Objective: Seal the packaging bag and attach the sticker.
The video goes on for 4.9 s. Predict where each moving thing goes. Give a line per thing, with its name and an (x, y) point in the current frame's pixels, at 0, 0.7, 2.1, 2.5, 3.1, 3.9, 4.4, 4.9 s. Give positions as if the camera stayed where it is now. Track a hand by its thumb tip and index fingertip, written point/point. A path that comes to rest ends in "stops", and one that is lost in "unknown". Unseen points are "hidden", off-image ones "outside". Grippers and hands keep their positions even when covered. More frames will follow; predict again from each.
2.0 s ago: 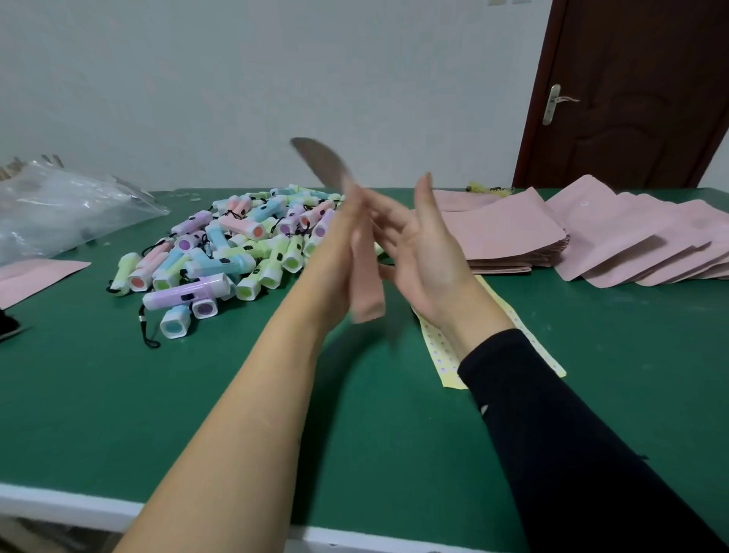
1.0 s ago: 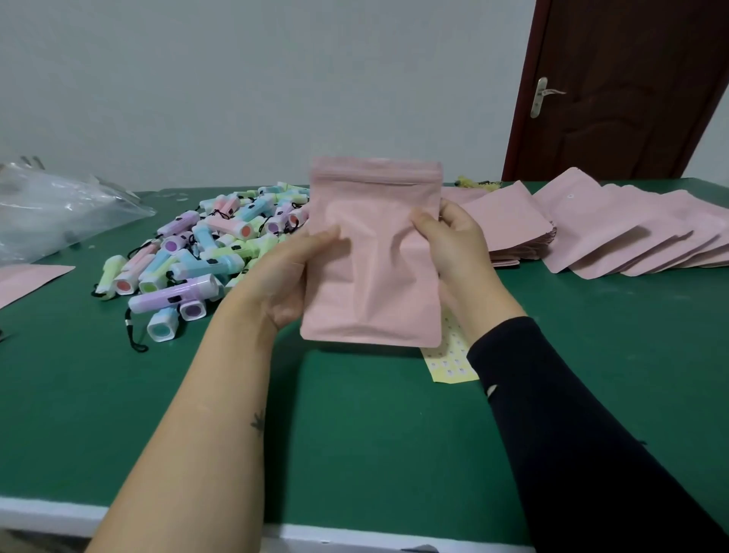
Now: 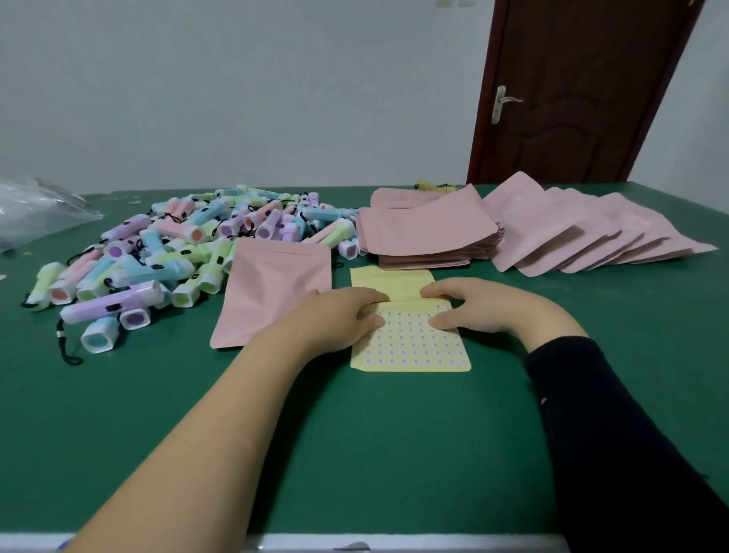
pink zip pouch: (273, 290) (273, 290) (284, 280) (300, 279) (330, 278) (320, 281) (321, 280) (325, 278)
yellow sticker sheet: (403, 319) (412, 315) (396, 344) stops
small round sticker: hidden (433, 298) hidden hidden hidden (356, 241) (354, 238) (360, 238)
left hand: (380, 312)/(386, 292) (413, 305)/(411, 292) (238, 279)/(241, 242) unknown
right hand: (431, 324)/(416, 291) (427, 305)/(425, 293) (377, 263)/(376, 261) (339, 244)/(329, 244) (367, 234)/(357, 232) (364, 239)/(351, 238) (359, 240)/(351, 236) (360, 235)/(393, 197)

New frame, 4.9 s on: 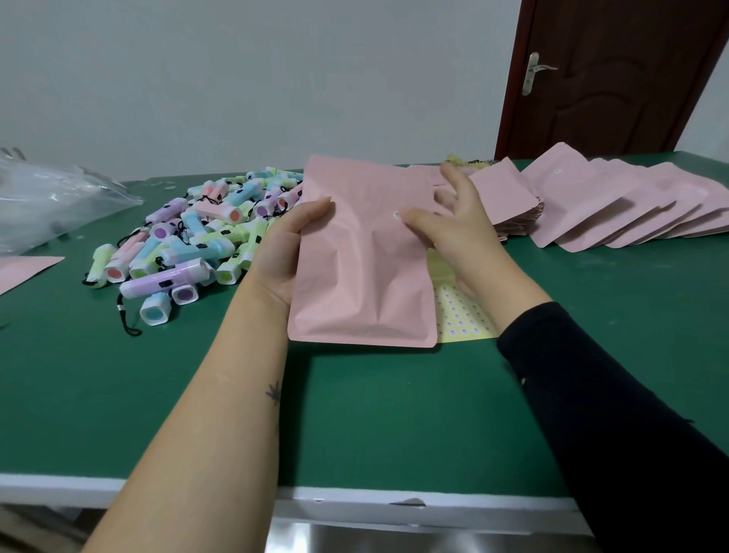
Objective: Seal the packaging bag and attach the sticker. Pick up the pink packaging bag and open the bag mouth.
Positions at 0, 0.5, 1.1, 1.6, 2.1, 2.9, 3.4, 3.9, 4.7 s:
pink zip pouch: (364, 253) (377, 254) (363, 248) (336, 218) (342, 216) (571, 126) (603, 150) (574, 164) (576, 176)
small round sticker: (398, 213) (388, 210) (376, 207) (342, 182) (334, 178) hidden hidden hidden hidden
left hand: (337, 210)/(361, 200) (343, 212)/(368, 213) (325, 225)/(323, 198) (327, 217)/(329, 218) (322, 222)/(325, 227) (419, 252)/(419, 241) (428, 271)/(436, 257) (430, 277)/(438, 259) (431, 278)/(439, 257)
right hand: (399, 209)/(431, 171) (401, 204)/(399, 215) (389, 243)/(382, 226) (394, 227)/(389, 223) (363, 248)/(366, 232) (568, 165)/(561, 168) (612, 172)/(608, 170) (583, 174)/(580, 170) (582, 177)/(573, 191)

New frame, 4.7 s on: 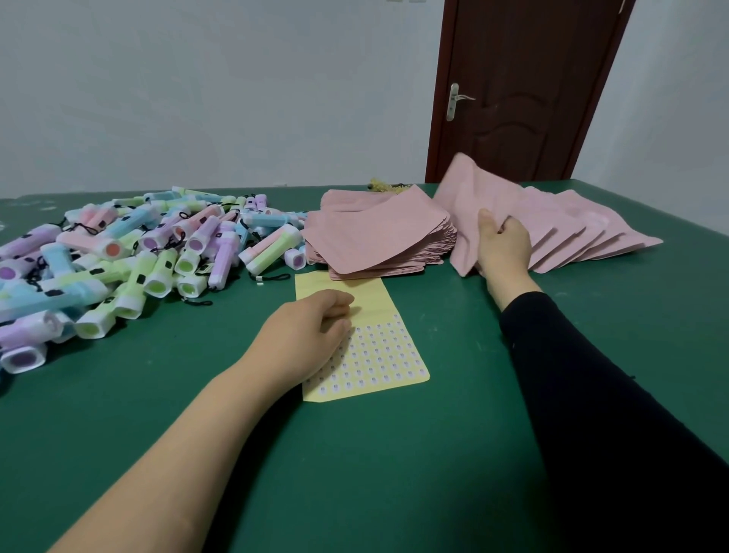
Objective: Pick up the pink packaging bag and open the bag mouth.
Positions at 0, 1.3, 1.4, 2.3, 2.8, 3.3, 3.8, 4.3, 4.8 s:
pink zip pouch: (377, 230) (371, 224) (368, 218) (250, 246) (220, 246) (225, 242) (231, 249) (239, 235) (244, 234)
left hand: (343, 318)/(352, 294) (347, 318)/(355, 294) (347, 313)/(353, 287) (282, 263)/(265, 251) (286, 254)/(276, 250) (279, 251)/(281, 247) (283, 257)/(288, 270) (267, 244)/(280, 256) (274, 241)/(284, 254)
right hand: (488, 209)/(482, 221) (365, 246)/(374, 258) (378, 229)/(373, 232) (302, 259)/(284, 249) (285, 270)/(251, 258) (290, 264)/(255, 243) (300, 271)/(289, 271) (293, 251)/(293, 263) (297, 245)/(280, 230)

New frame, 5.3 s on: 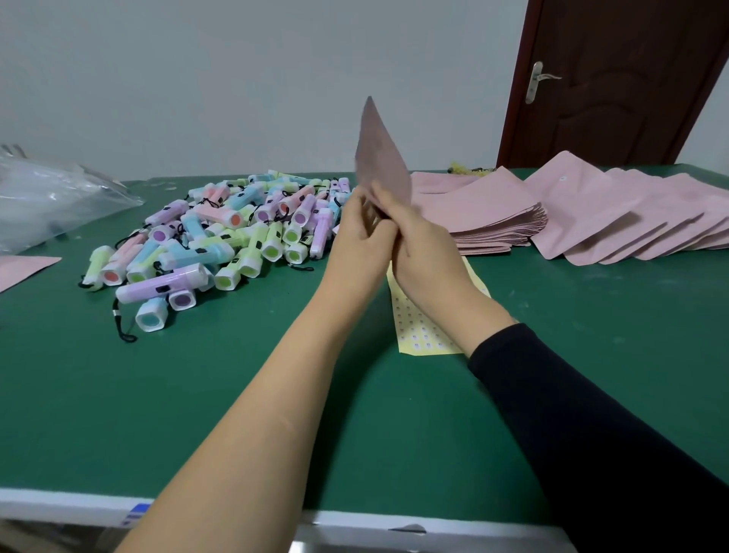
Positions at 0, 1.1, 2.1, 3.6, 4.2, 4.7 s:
pink zip pouch: (383, 171) (379, 214) (340, 217) (361, 212) (272, 191) (263, 197)
left hand: (387, 222)/(387, 195) (385, 257)/(381, 202) (375, 197)/(393, 208) (383, 210)/(389, 220) (272, 176)/(309, 189) (215, 178)/(285, 178)
right hand: (398, 234)/(372, 182) (406, 245)/(406, 194) (381, 216)/(379, 223) (367, 263)/(362, 264) (396, 250)/(379, 242) (323, 253)/(328, 240)

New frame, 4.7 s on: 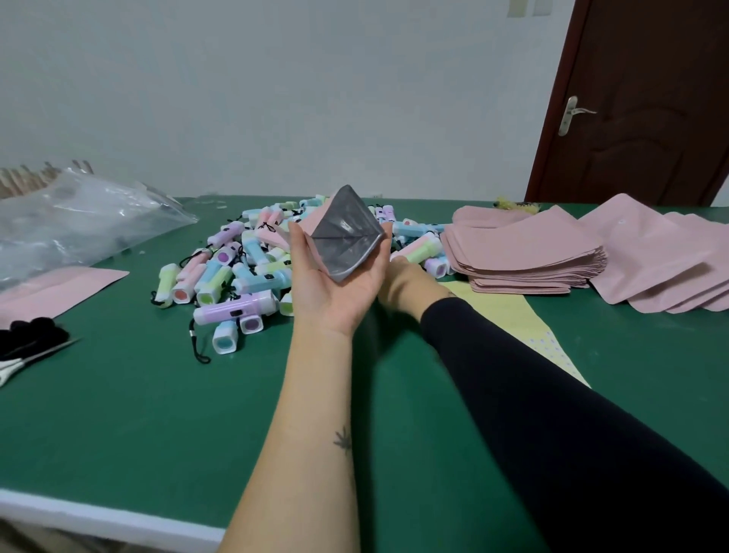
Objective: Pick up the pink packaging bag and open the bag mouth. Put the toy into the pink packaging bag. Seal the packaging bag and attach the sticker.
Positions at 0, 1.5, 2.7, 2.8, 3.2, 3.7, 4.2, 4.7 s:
pink zip pouch: (339, 231) (446, 241) (465, 249) (453, 252) (436, 259) (452, 273) (451, 272) (451, 285)
left hand: (301, 214)/(358, 213) (407, 219)/(485, 231) (429, 249)/(433, 251) (419, 250)/(422, 251) (417, 249)/(413, 246) (436, 264)/(426, 256) (453, 259)/(434, 255) (443, 262)/(440, 262)
right hand: (379, 284)/(382, 270) (440, 253)/(446, 254) (505, 237)/(497, 237) (483, 258)/(479, 257) (457, 292)/(455, 282) (463, 268)/(459, 271) (460, 265)/(461, 270) (452, 265)/(451, 268)

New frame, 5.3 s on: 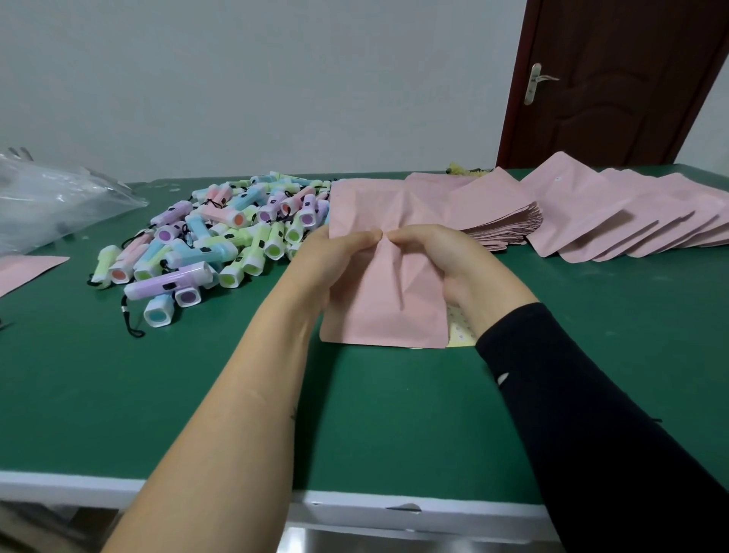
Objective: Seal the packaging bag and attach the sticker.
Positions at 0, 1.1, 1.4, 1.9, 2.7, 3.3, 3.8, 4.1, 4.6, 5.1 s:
pink zip pouch: (385, 260) (383, 263) (385, 265) (392, 265) (395, 279) (396, 287) (387, 296) (384, 298) (379, 304) (374, 311)
left hand: (379, 237)/(376, 233) (374, 247)/(367, 237) (372, 237)/(362, 221) (333, 214)/(328, 206) (346, 222)/(341, 231) (358, 224)/(354, 237) (358, 225)/(336, 246) (356, 222)/(342, 243) (375, 211)/(373, 221) (372, 212)/(373, 218)
right hand: (382, 238)/(380, 244) (374, 245)/(378, 251) (377, 250)/(377, 254) (389, 246)/(398, 243) (382, 263)/(391, 262) (378, 272)/(387, 267) (369, 278)/(377, 272) (367, 282)/(373, 275) (366, 285)/(370, 283) (358, 288)/(366, 288)

